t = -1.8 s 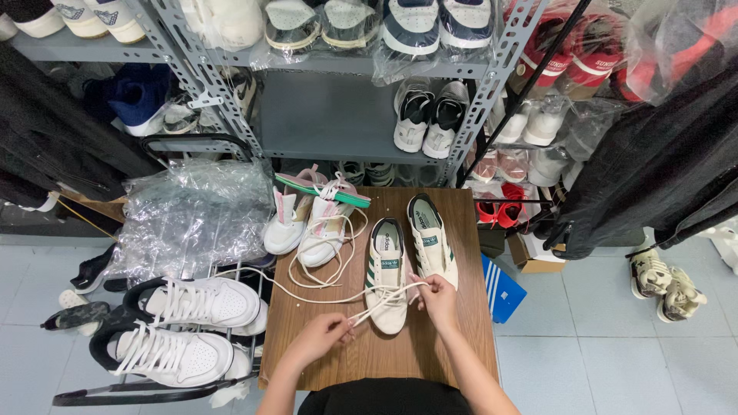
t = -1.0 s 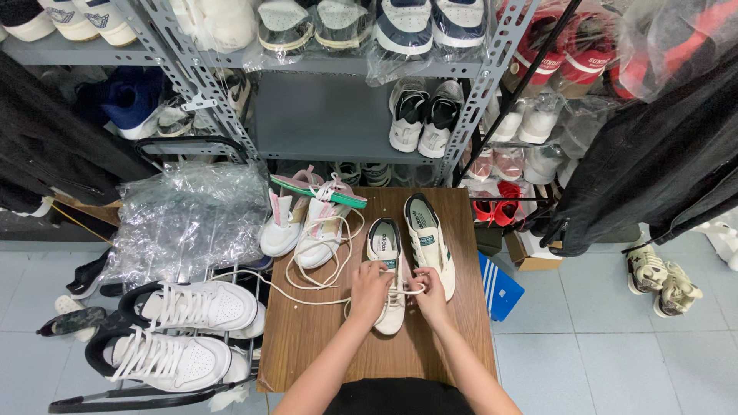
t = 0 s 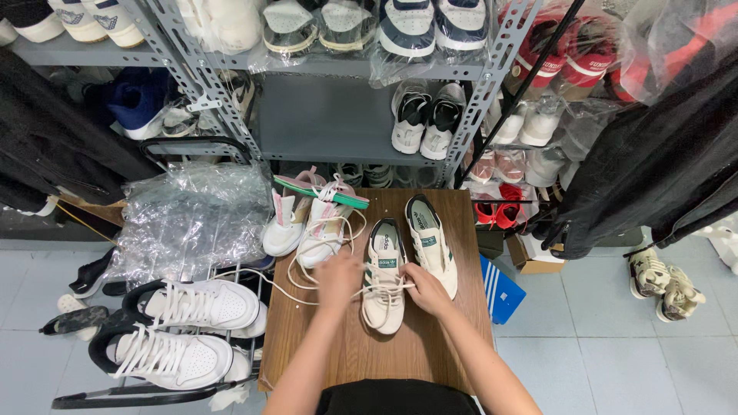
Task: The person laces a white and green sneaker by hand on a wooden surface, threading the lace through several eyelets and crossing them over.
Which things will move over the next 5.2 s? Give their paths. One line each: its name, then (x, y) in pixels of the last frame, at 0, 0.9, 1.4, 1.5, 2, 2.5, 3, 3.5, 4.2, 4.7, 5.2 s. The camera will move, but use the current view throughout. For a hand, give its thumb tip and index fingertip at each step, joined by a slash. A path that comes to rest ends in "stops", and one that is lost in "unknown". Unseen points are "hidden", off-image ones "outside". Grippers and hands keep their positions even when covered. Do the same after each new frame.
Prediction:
white shoelace: (385, 289) (364, 278) (395, 287) (397, 284) (375, 284) (364, 283) (369, 281) (360, 295) (363, 302) (368, 302) (372, 300)
left hand: (356, 268)/(358, 265) (213, 257)/(212, 258) (363, 308)/(354, 280) (360, 319)/(352, 295) (280, 263)/(273, 262) (261, 257)/(257, 251) (306, 267)/(305, 255) (361, 277)/(365, 276) (369, 283)/(368, 282) stops
right hand: (407, 281)/(403, 275) (389, 278)/(400, 277) (476, 237)/(472, 248) (485, 247)/(485, 256) (466, 316)/(471, 324) (383, 293)/(378, 280) (405, 294)/(400, 298) (378, 364)/(362, 348) (385, 288)/(382, 279) stops

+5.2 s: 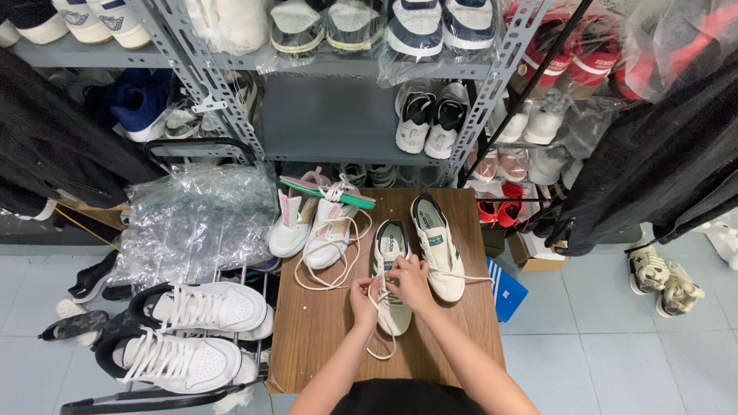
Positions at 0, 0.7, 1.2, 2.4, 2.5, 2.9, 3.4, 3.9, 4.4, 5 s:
white shoelace: (378, 300) (388, 290) (410, 274) (402, 283) (395, 284) (389, 283) (402, 288) (409, 283) (415, 283) (400, 293)
left hand: (377, 278)/(373, 279) (379, 279)/(378, 269) (383, 294)/(379, 271) (396, 279)/(393, 278) (365, 263)/(368, 264) (240, 255)/(245, 248) (371, 271)/(383, 263) (392, 267)/(397, 278) (410, 272)/(417, 281) (389, 282)/(393, 291)
right hand: (387, 287)/(387, 279) (407, 270)/(410, 269) (607, 262)/(599, 259) (407, 306)/(416, 307) (410, 306)/(420, 310) (432, 305)/(439, 307) (451, 299)/(450, 305) (477, 293)/(477, 286) (481, 279)/(483, 273) (423, 310)/(429, 304)

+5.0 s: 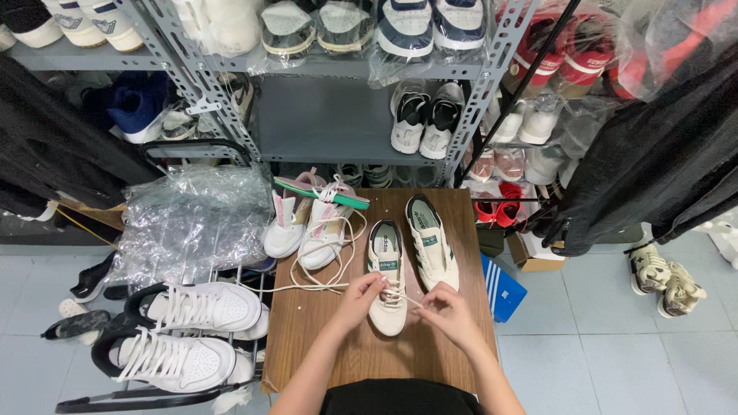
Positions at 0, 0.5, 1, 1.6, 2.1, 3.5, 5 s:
white shoelace: (393, 293) (388, 295) (392, 298) (392, 301) (390, 297) (399, 296) (361, 278)
left hand: (383, 282)/(387, 291) (365, 280)/(371, 291) (361, 291)/(374, 304) (360, 320)/(363, 313) (358, 322)/(363, 317) (396, 280)/(398, 272) (225, 256)/(220, 259)
right hand: (416, 310)/(422, 304) (420, 318)/(414, 304) (428, 292)/(432, 286) (428, 278)/(437, 284) (415, 275)/(416, 273) (412, 274)/(415, 269) (382, 279)/(393, 272)

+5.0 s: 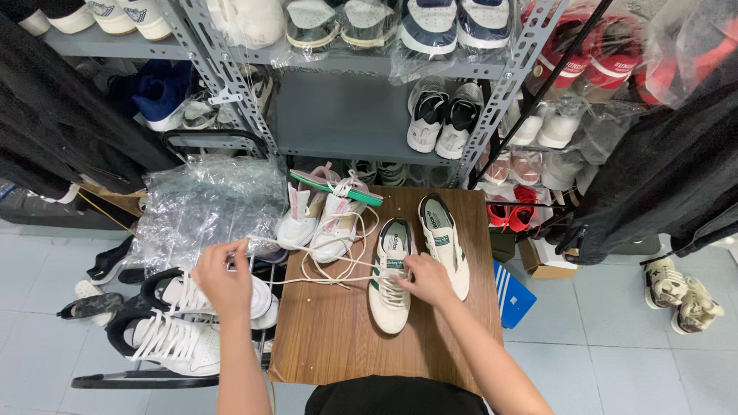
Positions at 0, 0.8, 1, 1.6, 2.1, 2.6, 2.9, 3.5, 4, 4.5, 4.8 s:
white shoelace: (377, 274) (393, 281) (391, 287) (383, 275) (382, 288) (381, 292) (381, 292) (382, 291) (402, 278) (412, 281) (406, 305)
left hand: (245, 244)/(241, 247) (337, 272)/(330, 267) (301, 254)/(296, 248) (332, 266)/(334, 254) (375, 268)/(376, 261) (379, 270)/(377, 266) (374, 268)/(377, 263) (387, 277)/(386, 264) (386, 288)/(387, 264) (387, 275)/(391, 263) (395, 293)/(405, 282)
right hand: (396, 277)/(408, 271) (491, 285)/(479, 298) (447, 317)/(445, 321) (417, 270)/(411, 290) (388, 315)/(392, 304) (392, 278)/(392, 271) (388, 277)/(388, 271) (396, 279)/(394, 273) (505, 262)/(502, 265) (539, 303)/(533, 307) (479, 342)/(476, 345)

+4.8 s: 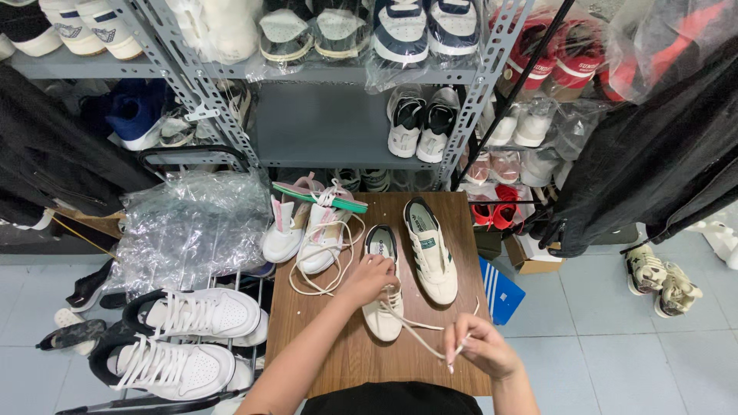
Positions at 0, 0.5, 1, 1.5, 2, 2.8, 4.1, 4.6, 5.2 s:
white shoelace: (394, 310) (392, 308) (388, 280) (393, 279) (398, 303) (392, 298) (395, 295) (377, 282) (362, 279)
left hand: (384, 299)/(393, 288) (380, 300)/(381, 287) (281, 268)/(293, 272) (365, 283)/(362, 267) (394, 304)/(389, 305) (382, 315)/(382, 314) (392, 279)/(391, 275) (346, 265)/(347, 264) (297, 266)/(292, 264)
right hand: (467, 342)/(465, 344) (460, 340)/(459, 345) (536, 287)/(525, 296) (499, 281)/(501, 263) (473, 285)/(482, 268) (413, 277)/(412, 275) (400, 270)/(401, 257) (397, 284)/(396, 270) (383, 280)/(398, 273)

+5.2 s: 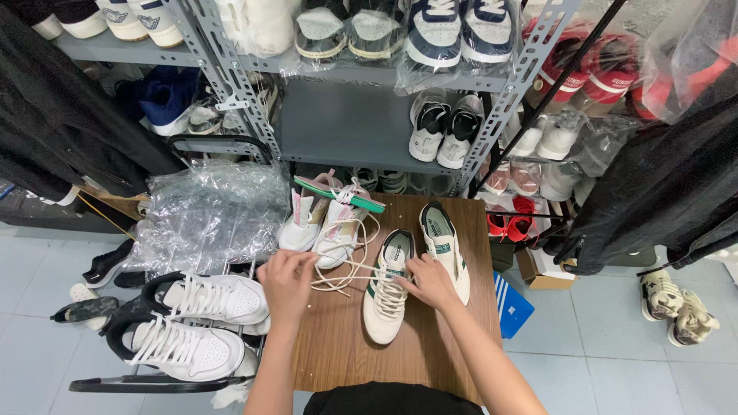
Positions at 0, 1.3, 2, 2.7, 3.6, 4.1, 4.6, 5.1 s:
white shoelace: (378, 277) (398, 287) (385, 286) (387, 297) stops
left hand: (315, 259)/(311, 256) (357, 295)/(355, 286) (336, 275)/(339, 260) (370, 278)/(372, 270) (381, 278)/(378, 274) (381, 281)/(377, 277) (382, 280)/(379, 277) (385, 280)/(387, 268)
right hand: (397, 280)/(413, 275) (484, 286)/(470, 297) (403, 304)/(403, 277) (381, 345)/(382, 329) (374, 354)/(376, 340) (396, 283)/(394, 273) (393, 285)/(392, 277) (395, 284)/(395, 279)

